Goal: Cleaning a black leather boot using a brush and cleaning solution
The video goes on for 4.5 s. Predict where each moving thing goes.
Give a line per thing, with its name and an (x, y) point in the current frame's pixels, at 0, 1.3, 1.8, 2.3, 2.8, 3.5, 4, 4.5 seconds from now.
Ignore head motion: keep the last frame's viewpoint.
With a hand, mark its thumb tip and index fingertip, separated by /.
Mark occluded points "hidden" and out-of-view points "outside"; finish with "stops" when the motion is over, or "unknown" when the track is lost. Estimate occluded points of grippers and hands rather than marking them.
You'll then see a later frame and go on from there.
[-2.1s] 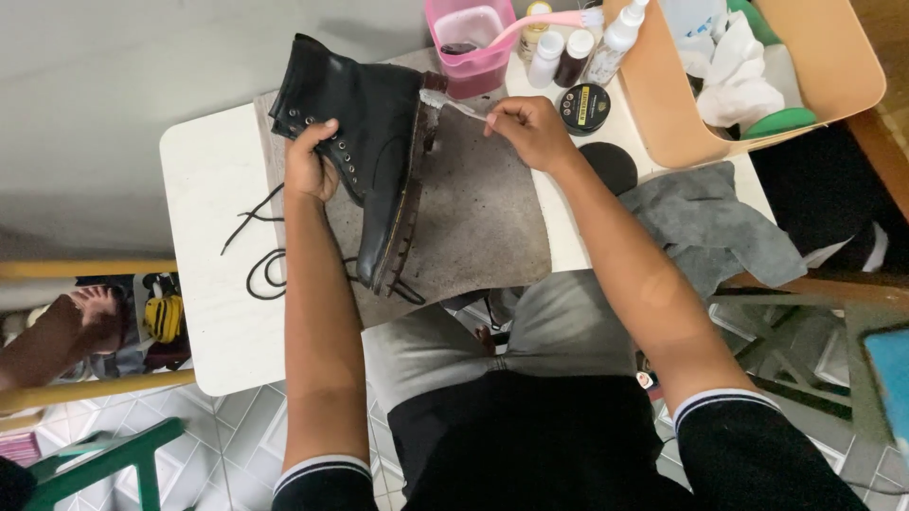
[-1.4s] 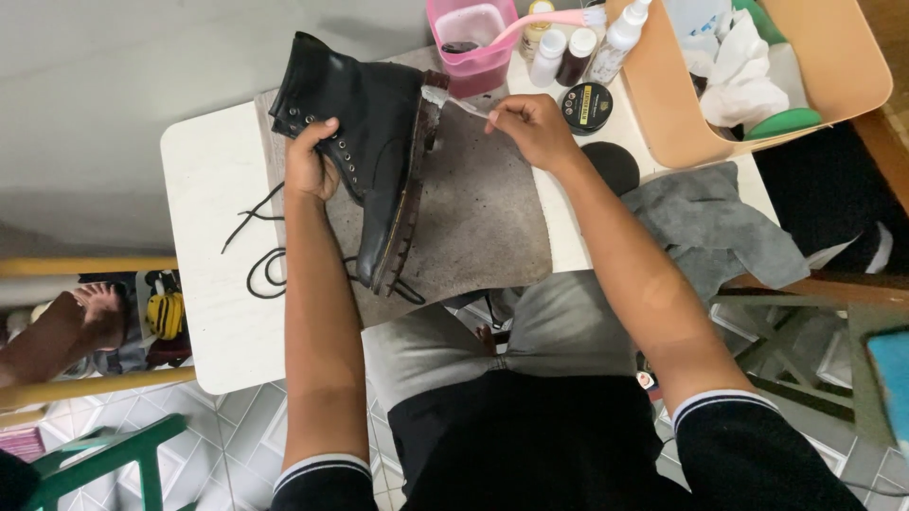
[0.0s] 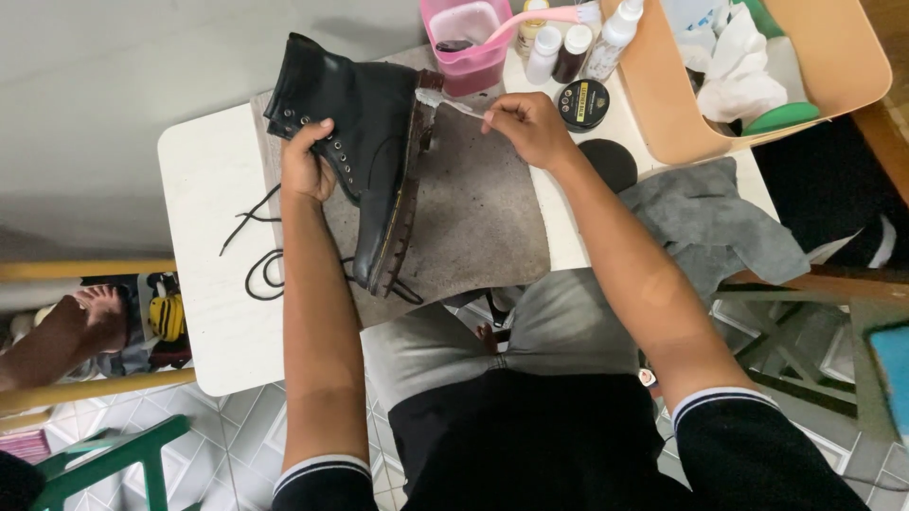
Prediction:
clear toothbrush: (464, 111) (466, 112) (466, 111) (467, 111) (465, 123) (466, 116) (472, 105) (497, 42)
right hand: (484, 113)/(483, 134) (485, 115)/(483, 134) (485, 115)/(486, 134) (485, 114)/(486, 133) (485, 128)/(485, 141) (488, 119)/(487, 140) (499, 116)/(491, 127) (513, 62)/(512, 59)

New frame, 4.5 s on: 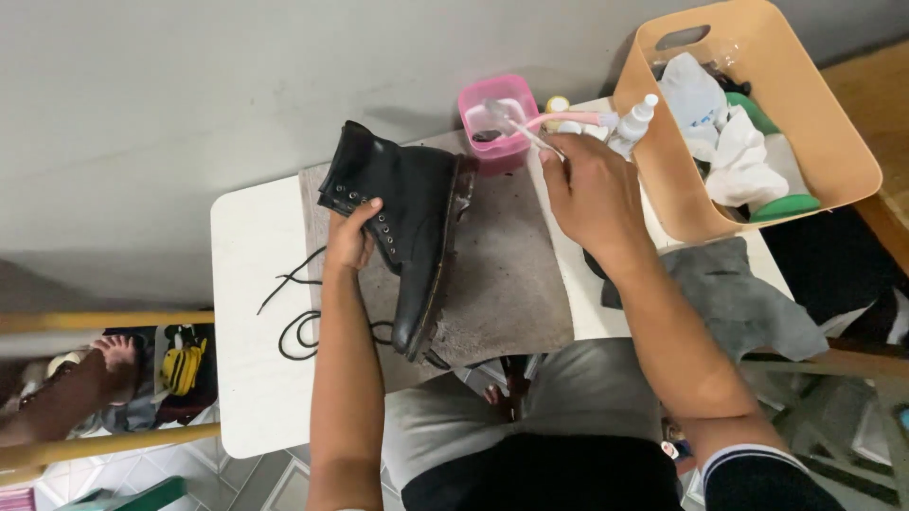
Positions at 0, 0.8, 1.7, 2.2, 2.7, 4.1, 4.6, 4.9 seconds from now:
black leather boot: (408, 220) (414, 227) (429, 241) stops
clear toothbrush: (533, 138) (515, 138) (517, 245) (519, 240) (525, 229) (479, 299) (534, 226) (538, 230)
left hand: (383, 195)/(368, 170) (395, 201)/(377, 173) (416, 217)/(405, 183) (415, 218)/(400, 178) stops
right hand: (547, 155)/(545, 151) (536, 146)/(531, 145) (544, 257)/(529, 243) (542, 254)/(529, 241) (543, 246)/(529, 230) (507, 311)/(493, 302) (552, 241)/(544, 228) (546, 249)/(534, 235)

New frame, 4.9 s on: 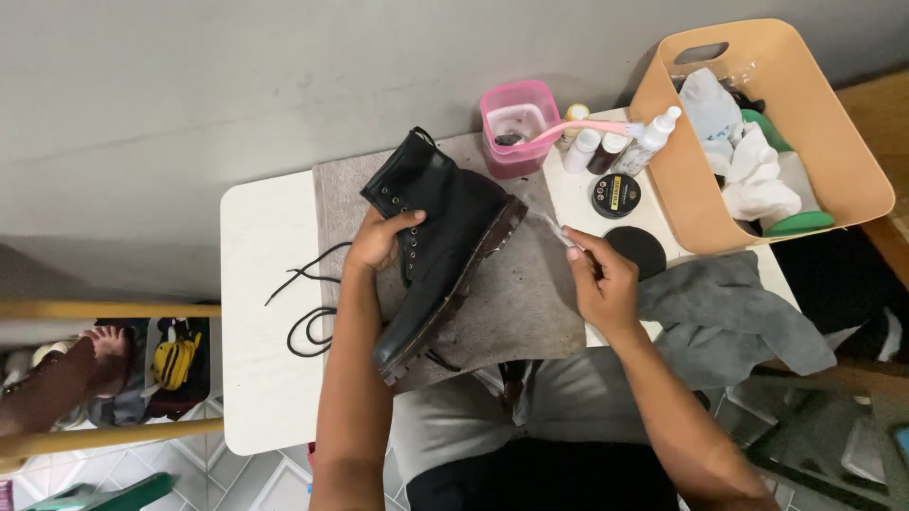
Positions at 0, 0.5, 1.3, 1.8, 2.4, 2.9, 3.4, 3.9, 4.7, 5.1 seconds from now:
clear toothbrush: (560, 233) (536, 246) (530, 251) (530, 251) (530, 251) (530, 251) (530, 251) (530, 251) (530, 251) (575, 177)
white spray bottle: (648, 142) (648, 142) (656, 134) (572, 266) (539, 236) (537, 234) (539, 233) (635, 203) (655, 134) (655, 134)
right hand: (565, 253)/(554, 239) (539, 260)/(539, 249) (642, 136)/(675, 122) (567, 274)/(575, 206) (548, 257)/(513, 212) (545, 258)/(508, 207) (545, 253)/(512, 208) (627, 209)/(667, 148) (606, 226)/(624, 194) (578, 192)/(578, 180)

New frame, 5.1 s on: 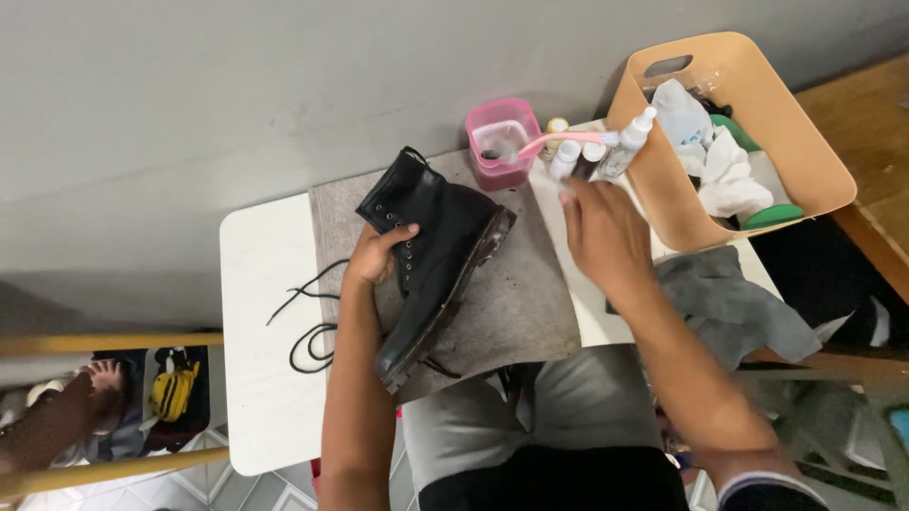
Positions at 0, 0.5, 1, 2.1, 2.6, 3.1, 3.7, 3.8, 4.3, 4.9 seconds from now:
clear toothbrush: (560, 185) (524, 136) (522, 252) (531, 246) (537, 244) (536, 244) (542, 237) (527, 261) (543, 241) (537, 248)
right hand: (564, 198)/(564, 188) (542, 147)/(543, 149) (553, 267)/(538, 254) (557, 268)/(547, 255) (563, 260)/(552, 249) (558, 265)/(550, 252) (564, 254)/(550, 242) (555, 273)/(545, 263) (563, 256)/(552, 244) (562, 261)/(552, 251)

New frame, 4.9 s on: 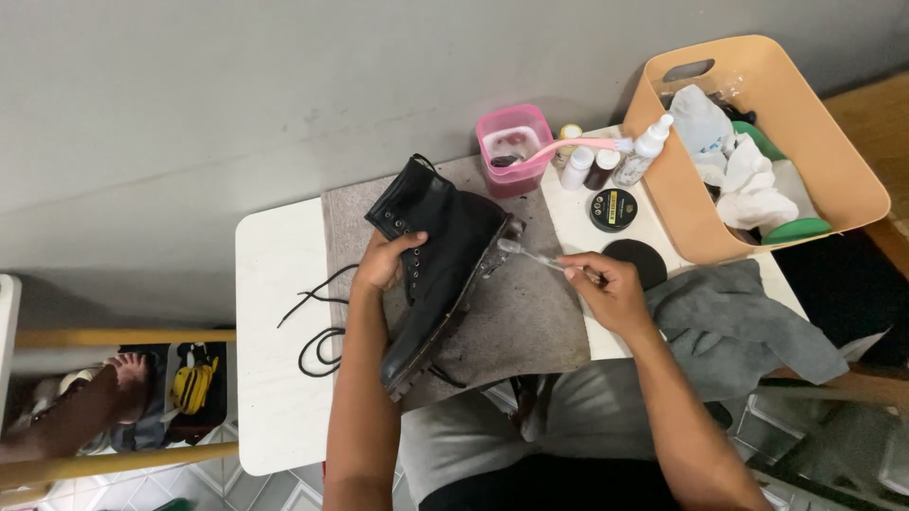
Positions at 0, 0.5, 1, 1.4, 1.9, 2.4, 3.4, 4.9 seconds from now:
clear toothbrush: (543, 260) (537, 269) (542, 256) (543, 255) (538, 258) (539, 261) (547, 248) (515, 289)
right hand: (568, 273)/(558, 262) (564, 284)/(554, 273) (568, 270)/(558, 261) (569, 270)/(559, 260) (565, 272)/(555, 263) (566, 273)/(556, 266) (573, 262)/(560, 255) (541, 305)/(533, 296)

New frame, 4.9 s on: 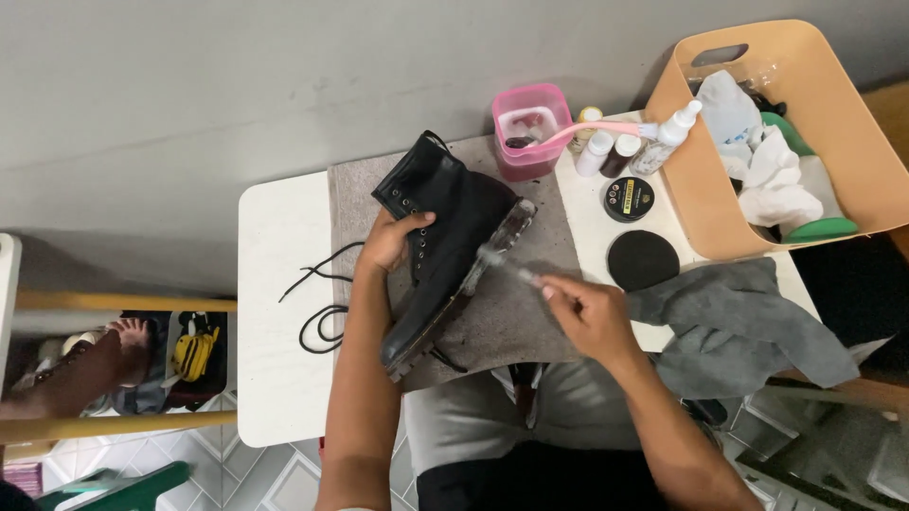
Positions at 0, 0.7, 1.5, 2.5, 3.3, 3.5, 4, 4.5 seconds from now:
clear toothbrush: (523, 274) (569, 149) (554, 154) (509, 279) (523, 262) (514, 272) (550, 236) (516, 265)
left hand: (437, 218)/(426, 185) (432, 209)/(421, 180) (406, 194)/(426, 178) (403, 195)/(425, 184) (419, 207)/(421, 176) (418, 206)/(420, 176) (421, 215)/(424, 180) (424, 220)/(426, 184)
right hand: (549, 292)/(541, 282) (585, 169)/(587, 169) (573, 163)/(574, 189) (538, 298)/(524, 281) (548, 282)/(537, 267) (543, 289)/(531, 275) (573, 252)/(562, 239) (543, 280)/(532, 268)

